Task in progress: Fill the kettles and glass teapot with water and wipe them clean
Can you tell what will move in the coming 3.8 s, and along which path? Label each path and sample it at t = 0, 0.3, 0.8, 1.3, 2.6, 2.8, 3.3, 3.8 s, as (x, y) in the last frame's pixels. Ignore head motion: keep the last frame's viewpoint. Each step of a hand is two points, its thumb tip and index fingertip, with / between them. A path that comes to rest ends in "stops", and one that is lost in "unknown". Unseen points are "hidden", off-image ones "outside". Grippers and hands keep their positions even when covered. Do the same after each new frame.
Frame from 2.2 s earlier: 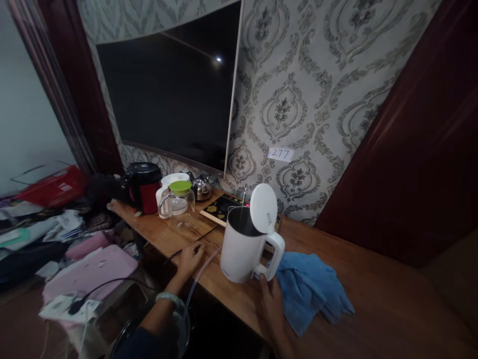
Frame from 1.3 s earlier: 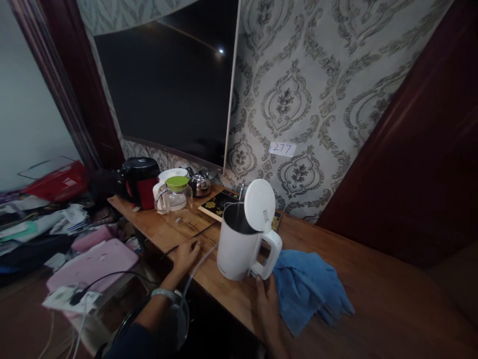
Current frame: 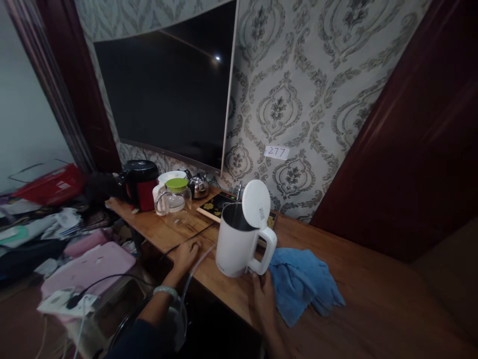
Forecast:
right hand: (255, 271)/(256, 263) (254, 272)/(256, 264) (252, 272)/(256, 263) (257, 281)/(262, 267) (263, 294)/(259, 302) (262, 294)/(259, 307) (281, 278)/(284, 262) (282, 282)/(283, 269)

